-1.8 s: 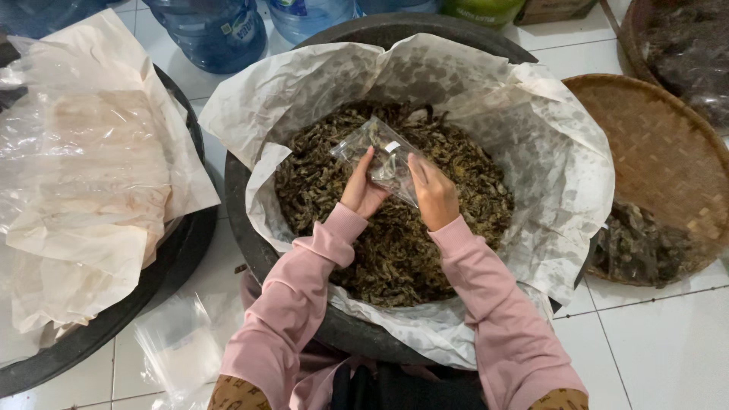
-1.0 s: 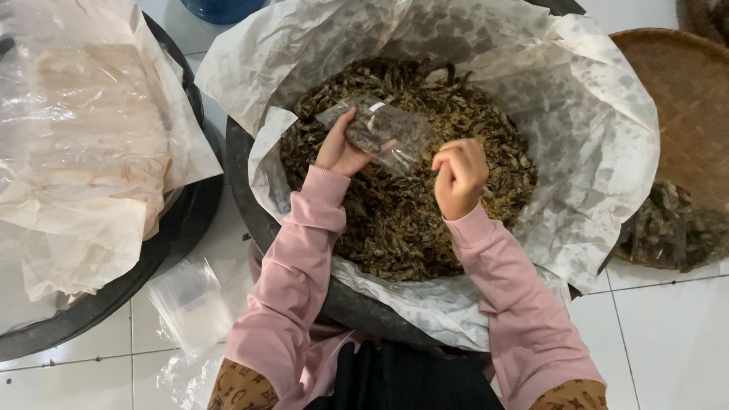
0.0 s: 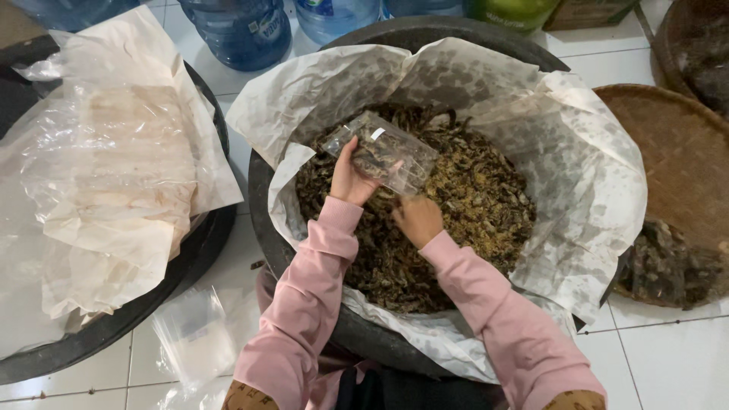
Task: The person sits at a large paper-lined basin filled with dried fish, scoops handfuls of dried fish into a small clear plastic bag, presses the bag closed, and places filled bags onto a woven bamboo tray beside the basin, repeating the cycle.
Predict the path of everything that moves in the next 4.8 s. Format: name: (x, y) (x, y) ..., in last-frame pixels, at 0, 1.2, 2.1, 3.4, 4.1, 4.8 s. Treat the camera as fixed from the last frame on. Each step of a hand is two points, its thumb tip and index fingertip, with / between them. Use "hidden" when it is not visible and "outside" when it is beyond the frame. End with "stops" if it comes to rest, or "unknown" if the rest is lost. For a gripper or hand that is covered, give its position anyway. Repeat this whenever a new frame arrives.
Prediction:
clear plastic bag of dried fish: (383, 153) (416, 163) (411, 160) (368, 140) (376, 143) (397, 148)
left hand: (355, 139)/(379, 132) (400, 152)/(425, 149) (394, 150)/(420, 148) (341, 134)/(355, 129) (355, 136)/(368, 129) (364, 140)/(387, 134)
right hand: (395, 207)/(402, 201) (455, 174)/(453, 158) (450, 179)/(445, 159) (370, 249)/(368, 220) (453, 171)/(459, 162) (432, 180)/(432, 168)

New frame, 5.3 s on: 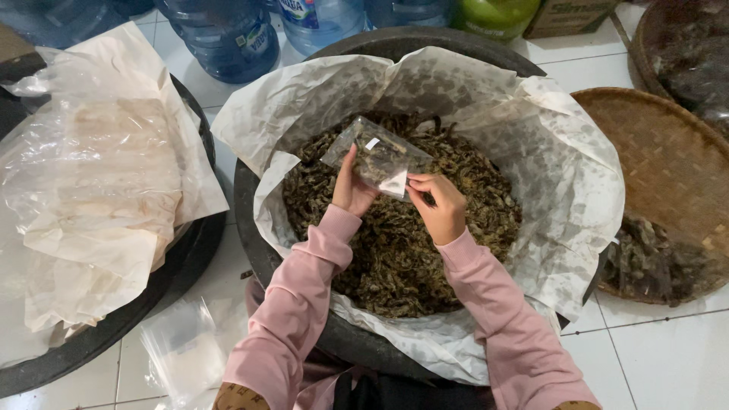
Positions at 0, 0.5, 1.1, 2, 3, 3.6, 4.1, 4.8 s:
clear plastic bag of dried fish: (378, 156) (383, 161) (386, 162) (391, 164) (366, 154) (361, 152) (378, 158) (388, 165)
left hand: (351, 146)/(374, 143) (352, 149)/(383, 146) (361, 153)/(389, 151) (385, 165)/(394, 161) (342, 147)/(350, 146) (340, 148)/(351, 142) (371, 157)/(381, 153) (387, 169)/(393, 162)
right hand: (407, 186)/(417, 184) (401, 190)/(409, 186) (396, 191)/(402, 185) (405, 194)/(396, 184) (401, 216)/(391, 208) (424, 170)/(426, 165) (424, 177)/(421, 166) (428, 179)/(423, 159)

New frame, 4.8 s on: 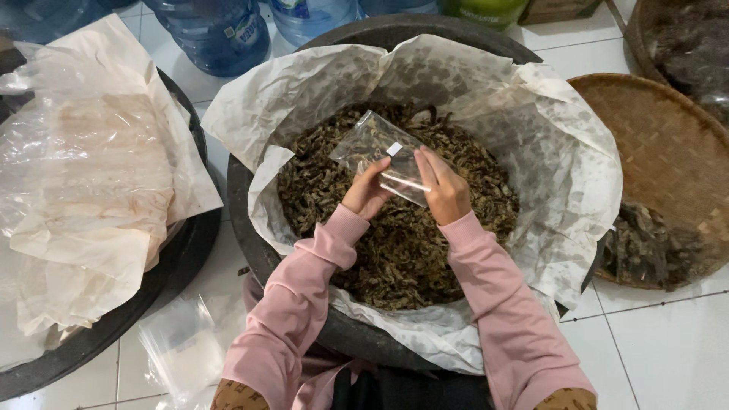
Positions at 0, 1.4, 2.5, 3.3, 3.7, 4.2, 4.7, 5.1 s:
clear plastic bag of dried fish: (384, 157) (361, 147) (383, 158) (383, 160) (372, 149) stops
left hand: (383, 161)/(389, 154) (346, 141)/(349, 143) (380, 154)/(391, 153) (378, 153)/(387, 152) (355, 145)/(366, 141) (359, 146)/(369, 144) (356, 144)/(367, 141) (362, 146)/(375, 144)
right hand: (425, 170)/(419, 150) (396, 232)/(405, 223) (416, 169)/(424, 162) (426, 171)/(411, 161) (423, 181)/(418, 180) (393, 223)/(404, 218) (431, 160)/(440, 158) (421, 168)/(426, 160)

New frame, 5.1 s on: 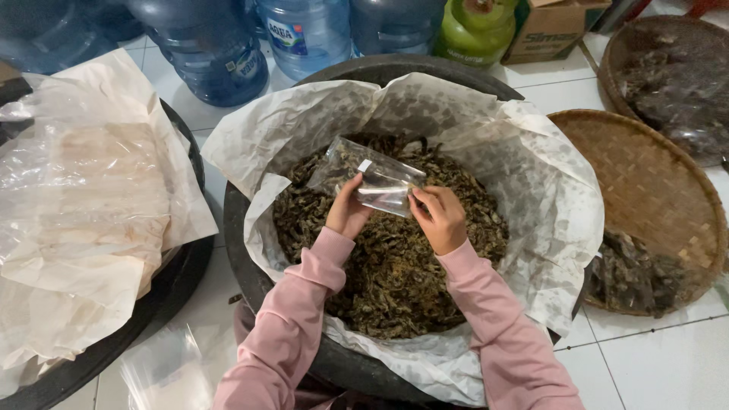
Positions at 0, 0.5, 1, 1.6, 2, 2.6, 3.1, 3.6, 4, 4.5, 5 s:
clear plastic bag of dried fish: (367, 177) (376, 188) (378, 189) (381, 188) (381, 191) (398, 212) (388, 202) (373, 188) (369, 185) (364, 179) (362, 177)
left hand: (358, 176)/(370, 173) (373, 186)/(385, 184) (377, 187)/(390, 185) (381, 193)/(385, 183) (377, 186)/(386, 185) (386, 200)/(399, 197) (373, 189)/(390, 186) (356, 178)/(370, 174) (354, 177)/(363, 176) stops
right hand: (414, 197)/(419, 190) (419, 196)/(414, 177) (423, 201)/(416, 183) (424, 206)/(415, 187) (425, 205)/(414, 182) (429, 219)/(427, 209) (404, 225)/(404, 220) (430, 209)/(428, 196) (439, 196)/(446, 190) (425, 209)/(428, 205) (469, 187)/(463, 184)

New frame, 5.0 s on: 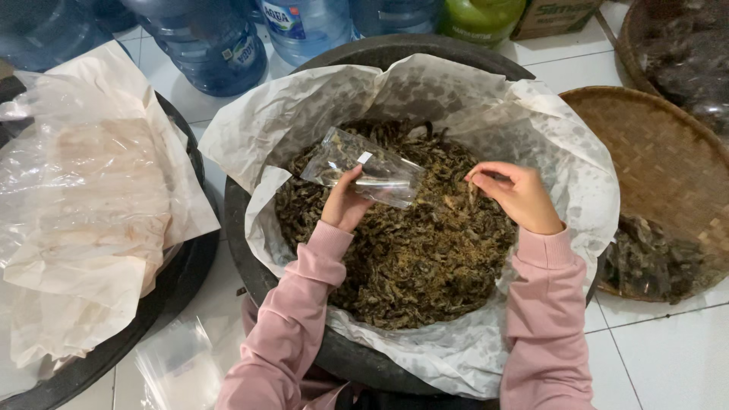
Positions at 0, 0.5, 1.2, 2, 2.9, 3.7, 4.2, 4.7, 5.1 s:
clear plastic bag of dried fish: (363, 169) (376, 177) (366, 172) (367, 173) (389, 182) (587, 235) (646, 225) (626, 227) (624, 223)
left hand: (356, 168)/(364, 167) (366, 171)/(381, 168) (362, 175)/(377, 169) (371, 179)/(378, 176) (386, 184)/(395, 179) (445, 241)/(450, 234) (368, 292)/(359, 270) (362, 292)/(356, 274) (362, 290)/(357, 276)
right hand: (475, 177)/(469, 173) (435, 178)/(439, 167) (401, 197)/(397, 177) (395, 205)/(399, 179) (449, 174)/(437, 168) (628, 248)/(596, 243) (664, 208)/(661, 203) (626, 203)/(626, 220) (633, 209)/(630, 227)

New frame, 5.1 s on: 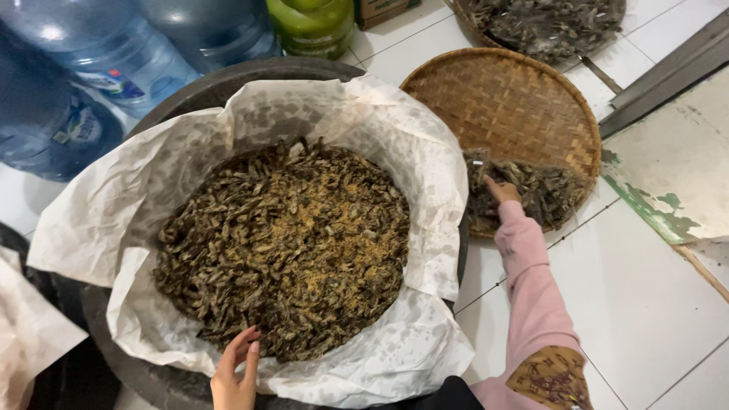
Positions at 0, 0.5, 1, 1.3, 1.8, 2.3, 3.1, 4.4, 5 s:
clear plastic bag of dried fish: (481, 182) (485, 214) stops
empty clear plastic bag: hidden hidden outside outside (104, 319) (233, 245) (241, 264) (195, 286) (213, 267)
left hand: (253, 343)/(247, 329) outside outside outside (97, 379)/(103, 359) (224, 252)/(227, 250) (232, 249)/(235, 242) (143, 278)/(143, 239) (214, 273)/(210, 223)
right hand: (478, 169)/(487, 183) (418, 309)/(410, 286) (214, 391)/(206, 377) (204, 385)/(198, 373) (179, 326)/(169, 289) (259, 246)/(259, 243) (248, 260)/(252, 245) (220, 307)/(191, 280) (230, 295)/(208, 261)

